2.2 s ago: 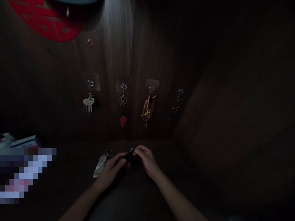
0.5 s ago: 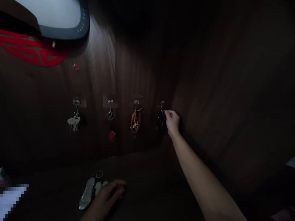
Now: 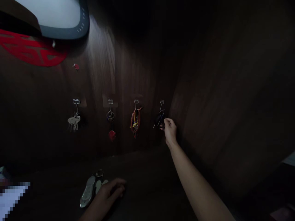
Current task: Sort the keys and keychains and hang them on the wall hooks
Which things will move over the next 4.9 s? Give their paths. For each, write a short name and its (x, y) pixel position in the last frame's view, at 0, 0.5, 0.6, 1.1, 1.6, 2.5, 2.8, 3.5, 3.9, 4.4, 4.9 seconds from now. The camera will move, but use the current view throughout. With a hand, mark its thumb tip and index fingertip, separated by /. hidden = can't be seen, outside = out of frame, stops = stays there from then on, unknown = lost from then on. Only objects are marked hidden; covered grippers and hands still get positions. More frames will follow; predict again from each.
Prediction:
gray fob keychain with white charm: (89, 190) (89, 190) (89, 190) (89, 190) (93, 188) (100, 183) (105, 183) (103, 183) (106, 190) (108, 189) (105, 197)
left hand: (124, 187)/(127, 184) (124, 189)/(127, 185) (124, 189)/(128, 186) (121, 190)/(125, 192) (103, 178)/(107, 173) (99, 188)/(100, 169) (105, 180)/(107, 169) (102, 173)/(110, 171) (108, 176)/(117, 175) (109, 176)/(113, 175) (109, 174)/(110, 180)
right hand: (164, 119)/(163, 120) (149, 144)/(150, 141) (143, 149)/(142, 147) (128, 167)/(125, 168) (127, 170)/(123, 171) (125, 170)/(121, 172) (123, 172)/(119, 173) (117, 171)/(115, 175) (120, 167)/(121, 173) (118, 169)/(117, 174) (116, 171)/(115, 176)

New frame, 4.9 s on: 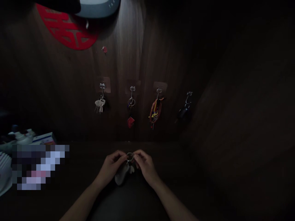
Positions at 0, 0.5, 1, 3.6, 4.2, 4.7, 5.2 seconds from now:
gray fob keychain with white charm: (124, 173) (125, 173) (133, 162) (183, 117) stops
left hand: (127, 155)/(128, 161) (129, 156)/(130, 160) (132, 160)/(133, 157) unknown
right hand: (134, 154)/(132, 159) (134, 156)/(134, 159) (136, 155)/(137, 158) (170, 133)/(166, 124) (146, 162)/(140, 159) (145, 163)/(139, 160) (145, 165)/(139, 162)

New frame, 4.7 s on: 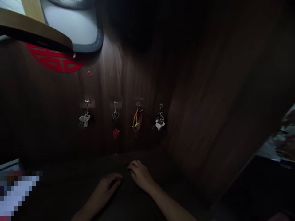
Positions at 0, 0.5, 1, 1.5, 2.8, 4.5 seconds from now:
silver key bunch: (84, 120) (84, 120) (84, 120) (84, 120) (80, 115) hidden
left hand: (120, 181)/(125, 181) (114, 195)/(119, 194) (56, 218)/(76, 189) (12, 192)/(30, 159) (90, 115)/(90, 117) unknown
right hand: (132, 171)/(126, 170) (132, 173)/(126, 172) (124, 172)/(121, 168) (123, 156)/(127, 139) (96, 119)/(86, 117) (118, 115)/(110, 109)

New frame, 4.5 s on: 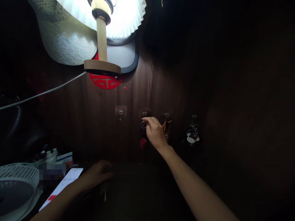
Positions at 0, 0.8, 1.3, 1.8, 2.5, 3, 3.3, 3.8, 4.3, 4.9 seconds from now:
black key bunch: (192, 132) (192, 132) (192, 132) (192, 132) (192, 132) (192, 132) (192, 132) (190, 133) (193, 132) (165, 155)
gray fob keychain with white charm: (193, 138) (193, 138) (193, 138) (193, 138) (193, 138) (193, 138) (193, 138) (194, 143) (201, 145) (195, 136)
key bunch with red tag: (143, 133) (145, 131) (139, 131) (108, 189) stops
orange lanyard key bunch: (167, 130) (167, 130) (167, 130) (167, 130) (168, 137) (166, 126) hidden hidden hidden hidden
right hand: (148, 126)/(141, 120) (157, 121)/(148, 116) (158, 122)/(146, 116) (180, 133)/(176, 127) (185, 128)/(174, 121) (184, 124)/(172, 118) (211, 135)/(206, 129) (206, 134)/(196, 134) (213, 128)/(206, 121) (215, 115)/(197, 120)

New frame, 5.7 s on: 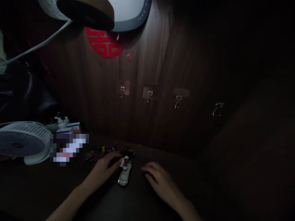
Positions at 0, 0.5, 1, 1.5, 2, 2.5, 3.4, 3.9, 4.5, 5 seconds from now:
orange lanyard key bunch: hidden (106, 157) (106, 157) (106, 163) (108, 166) (112, 164) stops
left hand: (120, 162)/(123, 157) (112, 175)/(119, 167) (107, 170)/(110, 173) (108, 177)/(102, 188) (108, 179)/(101, 191) (99, 160)/(96, 172) (91, 155)/(89, 168) (63, 132)/(74, 154) (103, 137)/(106, 141) (111, 145)/(114, 146)
right hand: (148, 173)/(140, 168) (131, 166)/(127, 162) (138, 160)/(134, 161) (137, 164)/(136, 172) (136, 164)/(137, 174) (133, 168)/(138, 181) (143, 166)/(146, 185) (169, 147)/(154, 167) (139, 150)/(136, 155) (135, 157)/(132, 155)

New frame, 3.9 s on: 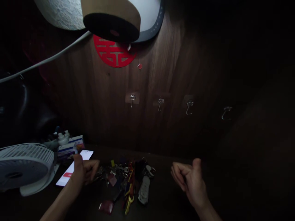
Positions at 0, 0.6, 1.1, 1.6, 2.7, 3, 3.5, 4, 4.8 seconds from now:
small blue key fob: hidden hidden hidden (120, 159) (120, 142) (123, 137) (127, 131) (128, 114) (130, 113)
left hand: (76, 154)/(90, 179) (116, 151)/(118, 155) (123, 158)/(125, 158) (120, 156)/(124, 153) (123, 146)/(121, 141) (125, 138)/(122, 138) (129, 127)/(131, 127) (134, 104)/(133, 106) (133, 107)/(132, 106)
right hand: (195, 158)/(183, 183) (159, 162)/(154, 168) (152, 169)/(147, 167) (152, 169)/(148, 168) stops

